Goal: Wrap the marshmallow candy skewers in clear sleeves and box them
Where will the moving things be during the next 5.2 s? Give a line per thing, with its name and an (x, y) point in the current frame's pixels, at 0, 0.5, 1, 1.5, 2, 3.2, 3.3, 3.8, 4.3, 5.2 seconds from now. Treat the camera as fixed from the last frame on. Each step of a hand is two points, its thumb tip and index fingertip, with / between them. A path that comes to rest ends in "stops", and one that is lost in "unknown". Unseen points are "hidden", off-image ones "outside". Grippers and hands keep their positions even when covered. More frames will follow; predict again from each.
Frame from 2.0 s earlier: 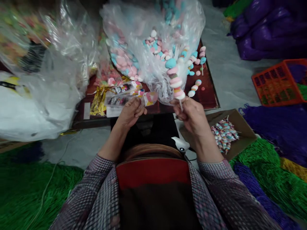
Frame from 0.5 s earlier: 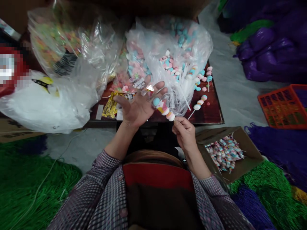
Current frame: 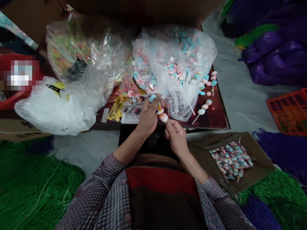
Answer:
marshmallow candy skewer: (159, 110) (161, 109) (158, 109) (156, 111) (155, 114) (158, 116) (158, 118) (156, 111) (160, 109) (157, 99)
clear printed candy sleeve: (149, 86) (150, 83) (150, 83) (146, 84) (136, 87) (154, 108) (156, 111) (151, 106) (158, 103) (156, 96)
left hand: (158, 91)/(159, 96) (142, 104)/(155, 89) (163, 102)/(162, 101) (161, 92)/(158, 95) (147, 104)/(162, 96) (160, 96)/(162, 104) (161, 100)/(163, 106) (149, 91)/(156, 94) (166, 111)/(170, 112) (165, 108)/(169, 116)
right hand: (167, 123)/(165, 123) (167, 125)/(165, 124) (165, 124)/(161, 130) (164, 125)/(162, 124) (167, 128)/(163, 132) (162, 125)/(160, 133) (160, 126)/(158, 134) (160, 122)/(159, 117) (165, 122)/(161, 127) (164, 122)/(161, 125)

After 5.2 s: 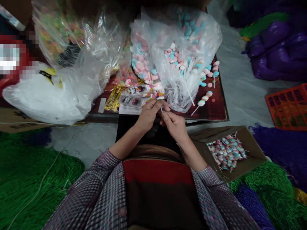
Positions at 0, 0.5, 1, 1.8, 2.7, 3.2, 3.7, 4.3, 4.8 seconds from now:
marshmallow candy skewer: (156, 88) (164, 87) (165, 91) (167, 88) (165, 91) (166, 93) (169, 89) (162, 86) (153, 101)
clear printed candy sleeve: (155, 84) (165, 85) (166, 89) (167, 86) (165, 90) (166, 92) (170, 88) (161, 83) (152, 99)
left hand: (164, 97)/(168, 106) (164, 98)/(163, 108) (161, 100)/(160, 110) (159, 106)/(164, 110) (159, 109)/(160, 104) (160, 111)/(160, 103) unknown
right hand: (163, 112)/(159, 115) (167, 100)/(163, 98) (166, 103)/(163, 105) (166, 103)/(164, 100) (163, 102)/(162, 102) (164, 103)/(163, 103) (166, 104)/(164, 101) (166, 99)/(164, 94) (156, 109)/(156, 107)

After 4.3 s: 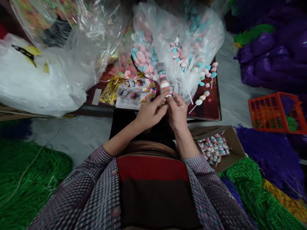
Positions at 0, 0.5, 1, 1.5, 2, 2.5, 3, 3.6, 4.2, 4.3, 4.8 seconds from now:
marshmallow candy skewer: (164, 80) (153, 96) (149, 98) (150, 98) (149, 96) (149, 95) (153, 97) (149, 95) (149, 95) (148, 95) (147, 93)
clear printed candy sleeve: (163, 78) (153, 94) (149, 97) (149, 98) (148, 96) (148, 95) (152, 96) (148, 94) (148, 94) stops
left hand: (164, 104)/(166, 91) (155, 82)/(156, 87) (145, 81)/(148, 85) (148, 88)/(147, 88) (149, 92)/(147, 91) (148, 89)/(146, 86) (156, 90)/(149, 88) (149, 87)/(146, 84) (148, 86)/(146, 82) (148, 86)/(145, 84) (149, 87)/(144, 88)
right hand: (167, 95)/(164, 90) (157, 105)/(156, 103) (159, 105)/(156, 103) (165, 103)/(163, 102) (159, 104)/(154, 100) (164, 101)/(161, 98) (162, 105)/(160, 106) (160, 103)/(160, 104) (163, 105)/(160, 103) (160, 105)/(157, 102) (161, 103)/(159, 105)

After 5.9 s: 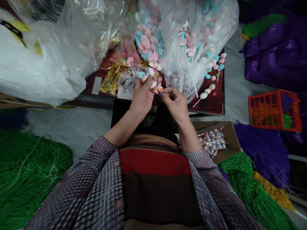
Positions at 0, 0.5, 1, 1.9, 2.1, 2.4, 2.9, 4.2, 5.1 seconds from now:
marshmallow candy skewer: (152, 83) (152, 84) (152, 85) (152, 84) (154, 87) (151, 81) (168, 70) (161, 75) (157, 73)
clear printed candy sleeve: (151, 82) (152, 83) (151, 84) (151, 84) (153, 86) (150, 79) (167, 69) (161, 73) (157, 71)
left hand: (150, 73)/(148, 75) (153, 75)/(149, 78) (153, 77)/(150, 80) (153, 75)/(149, 80) (154, 77)/(150, 83) (154, 68)/(151, 74) (170, 87)/(164, 88) (166, 87)/(163, 92) (170, 79)/(175, 82)
right hand: (160, 93)/(162, 92) (164, 92)/(162, 90) (166, 93)/(162, 94) (165, 94)/(160, 93) (166, 94)/(163, 96) (161, 98)/(158, 101) (168, 93)/(162, 96) (168, 95)/(160, 94) (165, 98)/(158, 103)

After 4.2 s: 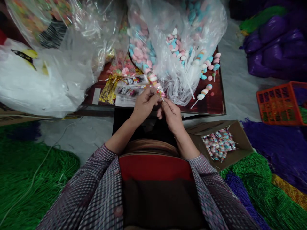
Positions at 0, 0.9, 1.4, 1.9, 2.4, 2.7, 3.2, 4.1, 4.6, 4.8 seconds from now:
marshmallow candy skewer: (154, 81) (149, 80) (148, 80) (151, 74) (148, 75) (172, 94) (166, 92) (92, 71) (125, 75) (135, 78)
clear printed candy sleeve: (153, 80) (148, 79) (148, 80) (151, 74) (148, 75) (172, 93) (167, 92) (92, 71) (125, 75) (135, 78)
gold twist tie: hidden hidden hidden hidden hidden hidden hidden (125, 79) (130, 85) (136, 90)
left hand: (160, 93)/(158, 98) (161, 85)/(168, 87) (150, 82)/(164, 95) (157, 86)/(166, 89) (161, 88)/(157, 98) (173, 109)/(168, 114) (165, 102)/(162, 110) (103, 80)/(108, 88) (130, 86)/(128, 93) (139, 90)/(135, 96)
right hand: (162, 100)/(156, 99) (159, 103)/(154, 108) (159, 103)/(154, 106) (158, 104)/(154, 108) (160, 102)/(158, 108) (170, 92)/(160, 89) (163, 96)/(161, 87) (129, 79)/(128, 81) (131, 86)/(136, 91) (137, 92)/(139, 94)

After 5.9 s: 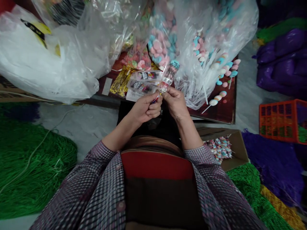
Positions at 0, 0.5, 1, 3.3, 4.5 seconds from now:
marshmallow candy skewer: (167, 78) (162, 73) (170, 74) hidden hidden
clear printed candy sleeve: (167, 78) (162, 73) (170, 74) hidden hidden
clear printed candy sleeve: hidden hidden hidden (154, 77) (177, 95)
left hand: (160, 89)/(158, 101) (155, 84)/(155, 92) (165, 86)/(169, 73) (155, 69)/(157, 70) (174, 88)/(162, 95)
right hand: (161, 90)/(157, 94) (157, 89)/(155, 93) (165, 94)/(163, 97) (223, 129)/(224, 126) (188, 91)/(183, 97)

